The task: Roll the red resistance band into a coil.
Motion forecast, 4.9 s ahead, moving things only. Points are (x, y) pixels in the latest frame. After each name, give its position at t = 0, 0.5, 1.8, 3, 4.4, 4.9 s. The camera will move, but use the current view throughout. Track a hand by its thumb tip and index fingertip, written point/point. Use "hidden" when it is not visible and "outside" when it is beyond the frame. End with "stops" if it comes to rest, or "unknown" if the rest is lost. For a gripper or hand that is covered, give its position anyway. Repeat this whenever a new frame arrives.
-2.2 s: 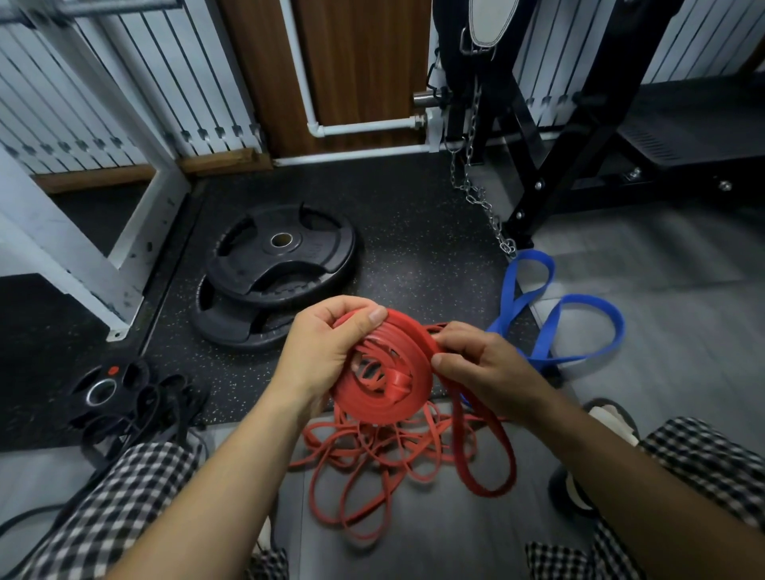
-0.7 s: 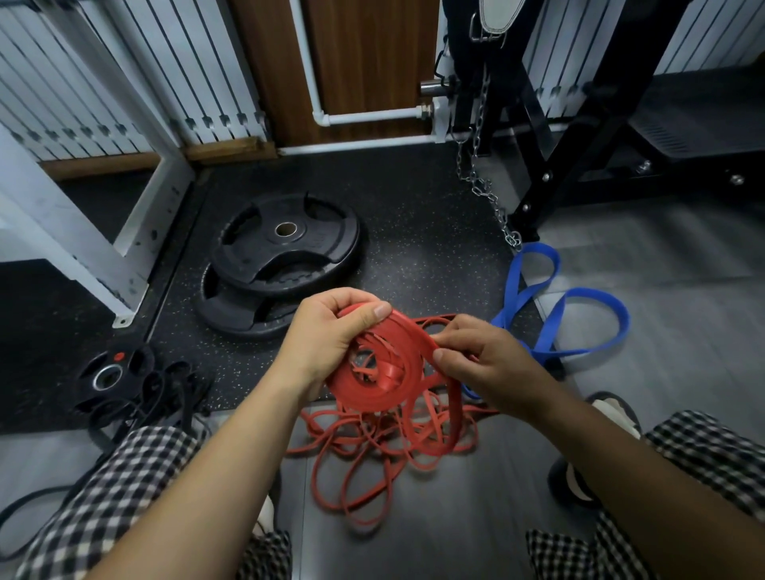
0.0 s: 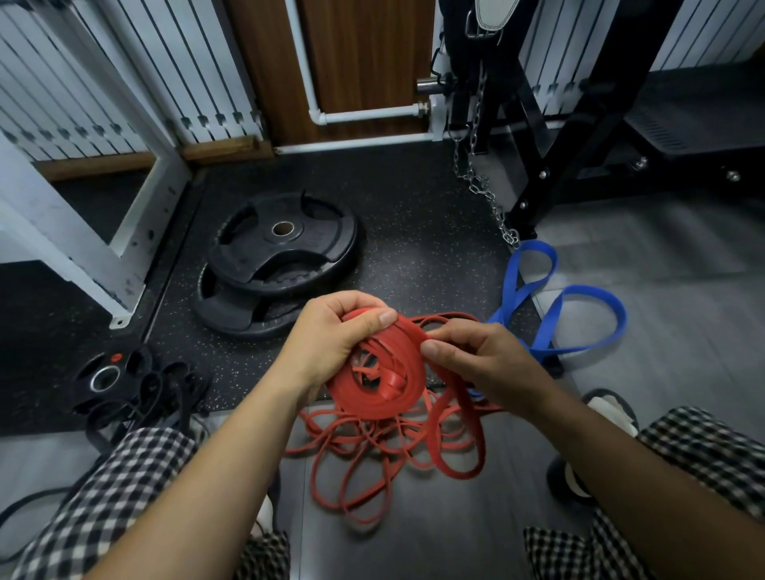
red resistance band: (380, 366) (380, 373) (391, 365) (414, 338) (529, 377) (530, 412)
left hand: (395, 312)/(393, 316) (397, 318)/(395, 320) (381, 298)/(384, 306) (365, 292)/(384, 302) (511, 434)/(521, 412) (515, 432)/(523, 415)
right hand: (418, 345)/(410, 343) (425, 365)/(419, 350) (419, 342)/(403, 349) (433, 321)/(408, 322) (562, 365)/(543, 353) (550, 403)/(536, 396)

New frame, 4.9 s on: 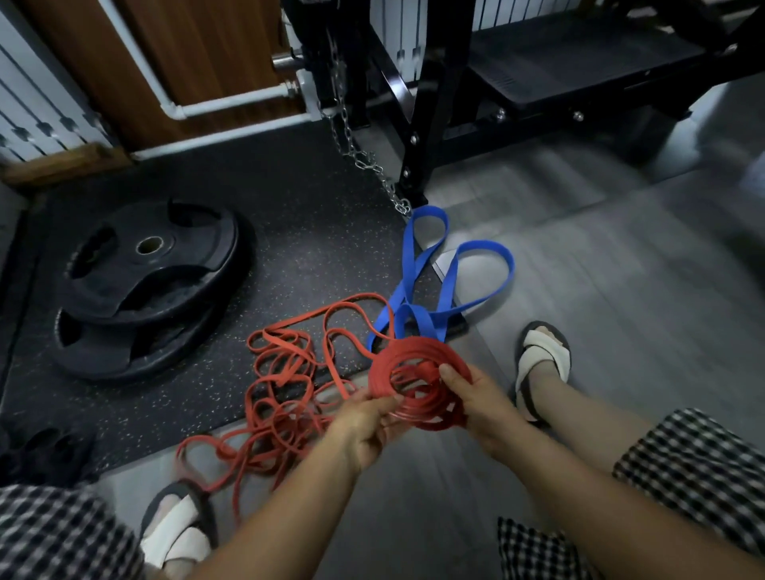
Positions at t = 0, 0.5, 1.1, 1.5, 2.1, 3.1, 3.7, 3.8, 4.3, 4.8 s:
red resistance band: (417, 381) (445, 388) (444, 396) (445, 394) (445, 393) (449, 395) stops
left hand: (406, 405)/(411, 386) (442, 405)/(439, 391) (432, 405)/(406, 383) (452, 418)/(420, 377) (450, 415)/(419, 375) (454, 417)/(420, 377) (453, 418)/(420, 376) (452, 417)/(419, 377) (450, 416)/(422, 378) (452, 417)/(425, 374)
right hand: (433, 367)/(422, 363) (457, 381)/(457, 376) (456, 387)/(462, 390) (466, 376)/(467, 387) (460, 380)/(463, 377) (475, 396)/(476, 380) (471, 390)/(481, 375) (472, 391)/(480, 378) (472, 390)/(478, 395) (461, 386)/(465, 402)

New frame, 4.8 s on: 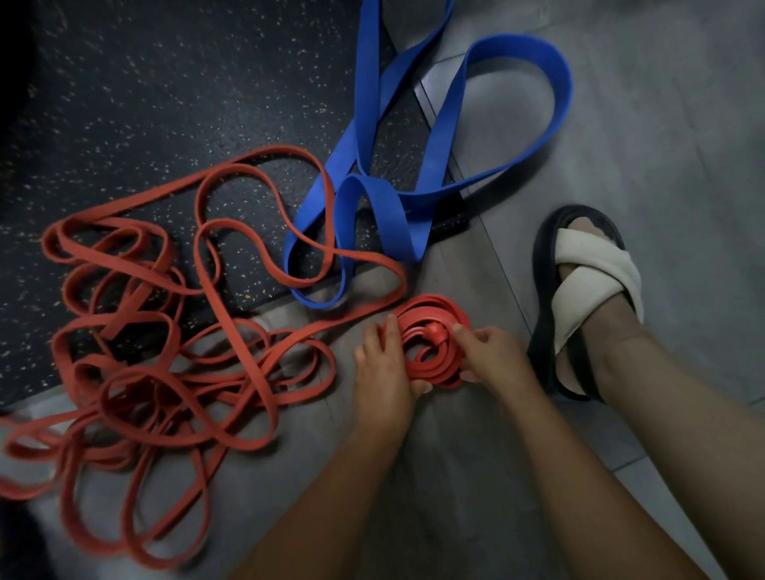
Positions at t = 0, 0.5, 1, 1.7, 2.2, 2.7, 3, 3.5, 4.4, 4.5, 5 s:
red resistance band: (430, 340) (428, 337) (437, 304) (441, 287) (442, 277) (443, 278) (442, 281) (443, 280) (441, 267) stops
left hand: (428, 380)/(389, 306) (427, 379)/(404, 313) (452, 342)/(412, 289) (446, 330)/(415, 277) (436, 317)/(414, 265) (442, 326)/(404, 267) (438, 326)/(409, 271) (445, 321)/(442, 286) (435, 322)/(440, 306) (438, 314)/(440, 308) (449, 358)/(433, 301)
right hand: (448, 327)/(451, 351) (434, 339)/(469, 327) (438, 300)/(464, 292) (446, 285)/(467, 265) (447, 272)/(478, 251) (460, 258)/(491, 248) (480, 277)/(482, 270) (480, 292)/(480, 300) (464, 273)/(462, 281) (463, 274)/(460, 278) (461, 269)/(473, 280)

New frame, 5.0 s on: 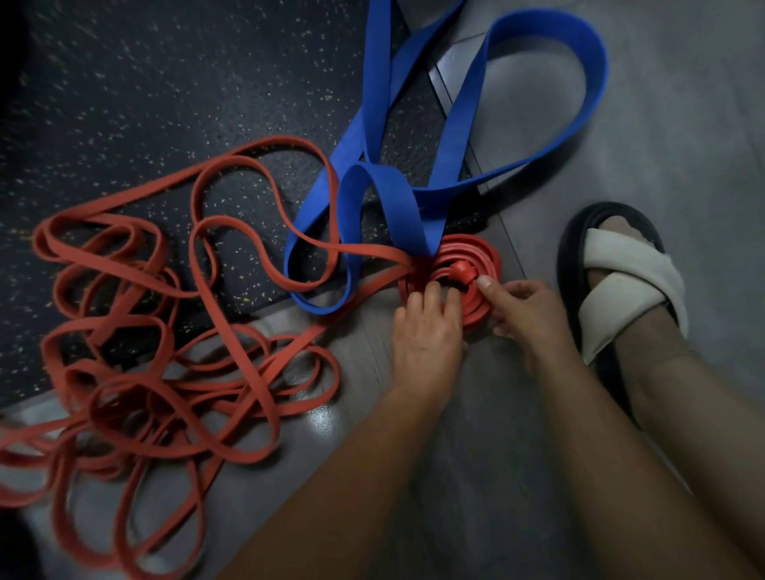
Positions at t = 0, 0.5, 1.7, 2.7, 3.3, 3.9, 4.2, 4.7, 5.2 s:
red resistance band: (455, 275) (454, 283) (408, 405) stops
red resistance band: (215, 324) (215, 324) (161, 360) hidden hidden hidden hidden hidden hidden
left hand: (462, 368)/(446, 307) (451, 377)/(429, 308) outside unknown
right hand: (477, 273)/(490, 284) (500, 254)/(514, 262) (156, 311)/(185, 303) unknown

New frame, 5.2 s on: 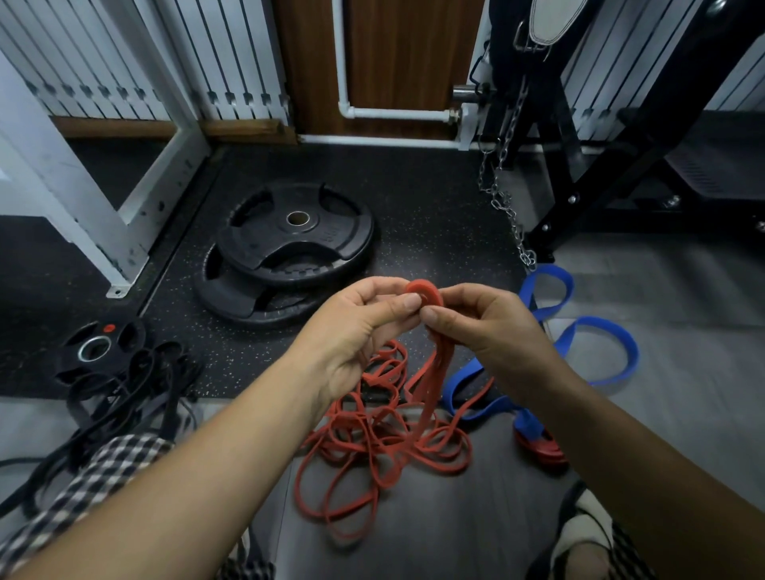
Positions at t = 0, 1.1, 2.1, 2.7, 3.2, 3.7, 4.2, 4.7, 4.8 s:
red resistance band: (433, 317) (430, 305) (423, 296) (423, 285) (424, 305) (423, 290) (417, 294) (423, 307) (420, 309)
left hand: (417, 302)/(419, 286) (408, 292)/(422, 281) (416, 306)/(418, 287) (408, 290)/(416, 275) (413, 307)/(425, 287) (413, 298)/(418, 283) (406, 289)/(414, 270) (414, 313)/(424, 281) (415, 312)/(433, 286)
right hand: (418, 312)/(415, 302) (426, 294)/(413, 286) (422, 296)/(414, 289) (423, 293)/(419, 278) (419, 309)/(417, 300) (425, 296)/(418, 282) (422, 312)/(421, 289) (430, 310)/(420, 297) (426, 313)/(415, 299)

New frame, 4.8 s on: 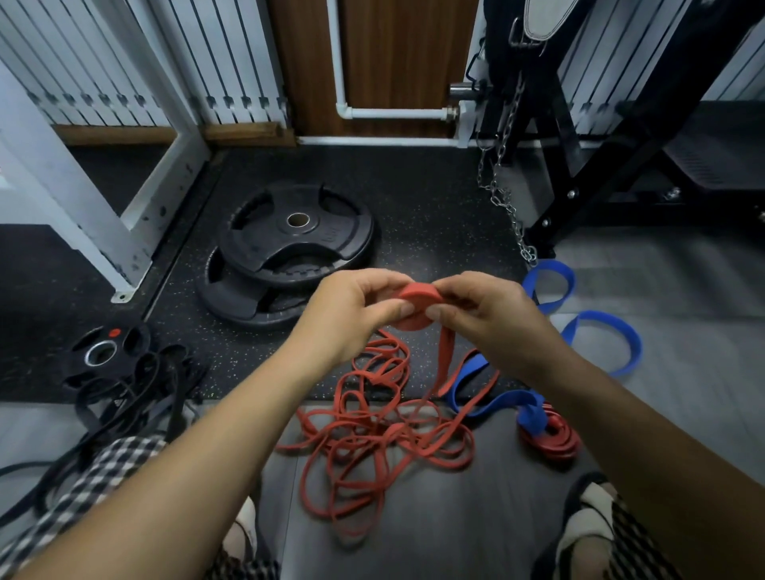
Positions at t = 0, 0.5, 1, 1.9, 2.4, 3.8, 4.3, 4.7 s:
red resistance band: (417, 306) (425, 284) (419, 308) (416, 293) (419, 305) (421, 270) (402, 287) (404, 288)
left hand: (413, 309)/(429, 283) (412, 289)/(418, 275) (410, 291)/(421, 286) (398, 274)/(406, 271) (421, 301)/(419, 289) (404, 276)/(406, 263) (407, 282)/(413, 265) (408, 287)/(417, 265)
right hand: (423, 309)/(413, 296) (428, 291)/(426, 275) (422, 309)/(423, 290) (430, 296)/(426, 282) (425, 313)/(419, 296) (436, 274)/(426, 261) (432, 297)/(435, 285) (433, 306)/(417, 281)

